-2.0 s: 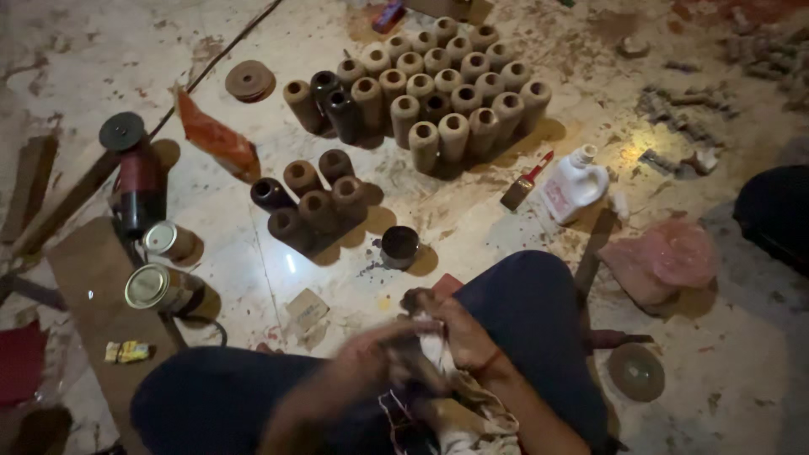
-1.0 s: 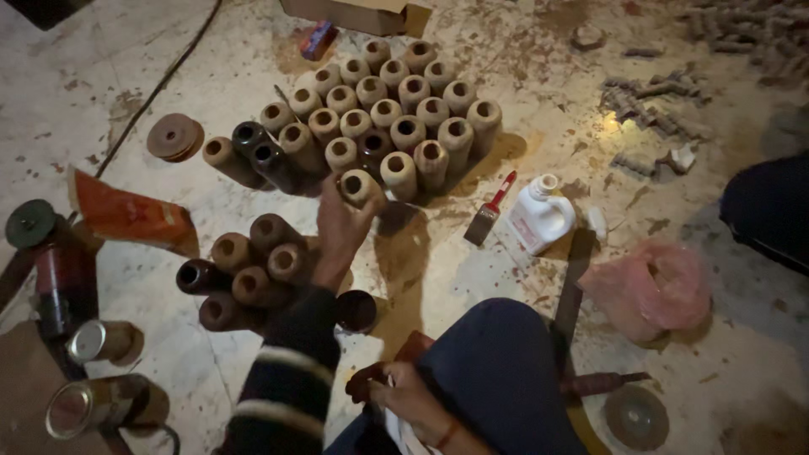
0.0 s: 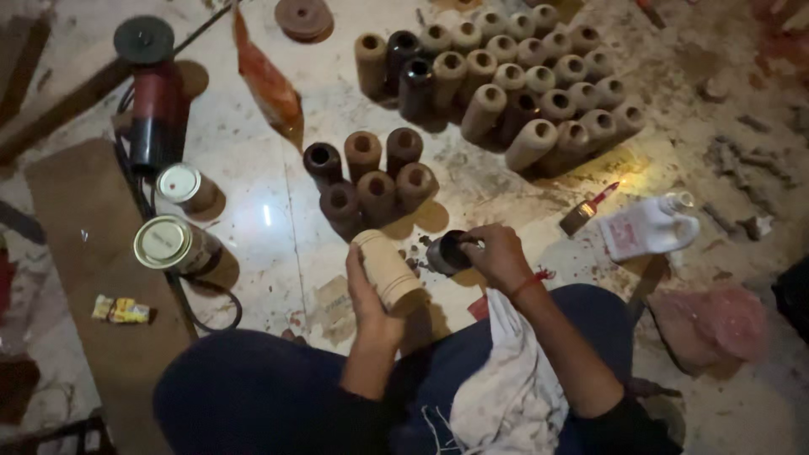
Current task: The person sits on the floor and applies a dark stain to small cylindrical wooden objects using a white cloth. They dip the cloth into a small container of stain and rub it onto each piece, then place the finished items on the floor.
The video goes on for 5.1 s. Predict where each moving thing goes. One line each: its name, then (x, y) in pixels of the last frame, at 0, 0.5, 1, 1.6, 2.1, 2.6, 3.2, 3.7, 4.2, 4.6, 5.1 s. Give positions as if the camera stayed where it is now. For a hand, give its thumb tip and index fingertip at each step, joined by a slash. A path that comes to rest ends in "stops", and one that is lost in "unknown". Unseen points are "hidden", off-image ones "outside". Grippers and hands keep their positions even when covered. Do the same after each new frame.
pale wooden cylinder with grooved rings: (387, 269) (396, 271) (399, 275) (404, 283) stops
stained white cloth: (506, 389) (510, 393) (506, 381) (484, 394) (486, 385) (484, 392) (482, 396) (484, 402) (482, 403) (483, 404) (483, 393)
left hand: (352, 250)/(383, 247) (359, 249)/(386, 243) (361, 255)/(383, 246) (367, 262)/(391, 252) (369, 263)/(400, 259) (369, 262)/(397, 263) (376, 256)/(403, 248) (370, 261)/(398, 259) (378, 260)/(404, 256) (375, 259)/(401, 258) (368, 257)/(396, 259)
right hand: (458, 244)/(459, 235) (457, 254)/(457, 256) (485, 251)/(482, 238) (434, 297)/(434, 283) (418, 311)/(418, 296) (413, 319)/(413, 304) (429, 298)/(431, 287) (430, 311)/(431, 299) (429, 293)/(432, 283) (430, 305)/(434, 294) (412, 322)/(414, 310)

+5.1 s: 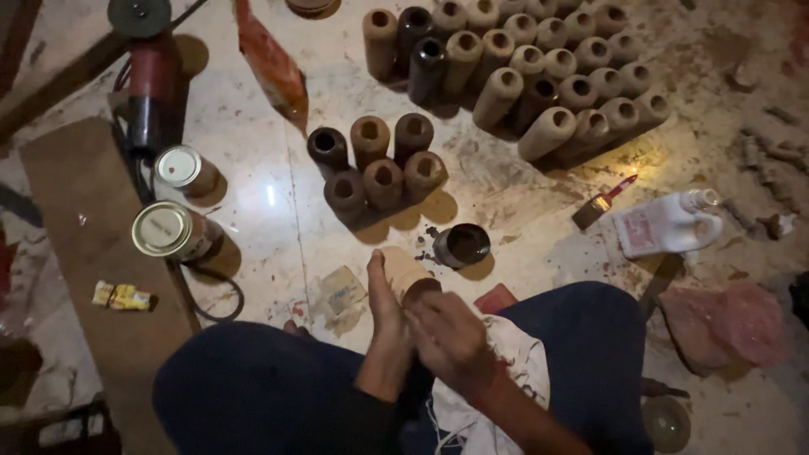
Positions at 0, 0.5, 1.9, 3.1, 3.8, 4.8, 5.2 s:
pale wooden cylinder with grooved rings: (410, 278) (412, 280) (432, 281) (440, 293) (448, 291) stops
left hand: (373, 246)/(401, 249) (378, 254)/(404, 257) (413, 242)/(444, 252) (433, 257)/(452, 255) (436, 256)/(458, 253) (435, 255)/(467, 267) (437, 260)/(457, 256)
right hand: (417, 317)/(420, 305) (427, 326)/(428, 314) (475, 316)/(469, 297) (450, 327)/(443, 310) (459, 324)/(444, 301) (477, 326)/(469, 300) (462, 309)/(452, 294)

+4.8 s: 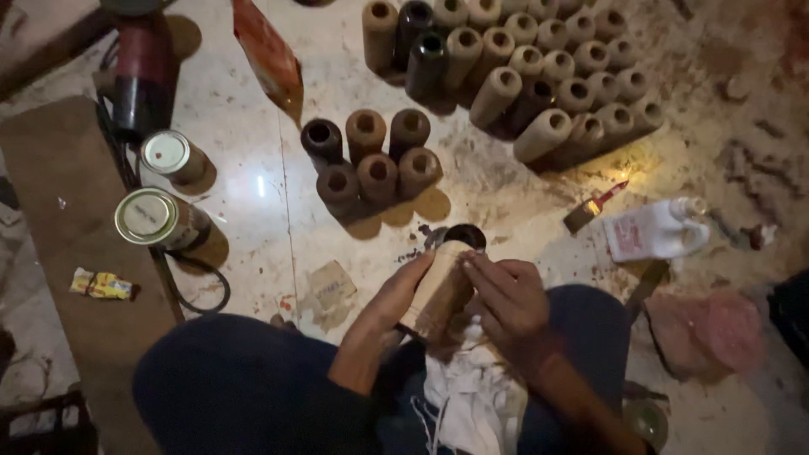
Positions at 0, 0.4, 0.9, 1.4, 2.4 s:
left hand: (427, 252)/(458, 265) (429, 257)/(449, 254) (439, 259)/(448, 247) (428, 250)/(454, 254) (427, 251)/(461, 269)
right hand: (466, 324)/(459, 299) (452, 307)/(443, 292) (460, 315)/(446, 290) (444, 321)/(432, 304) (454, 363)/(436, 338)

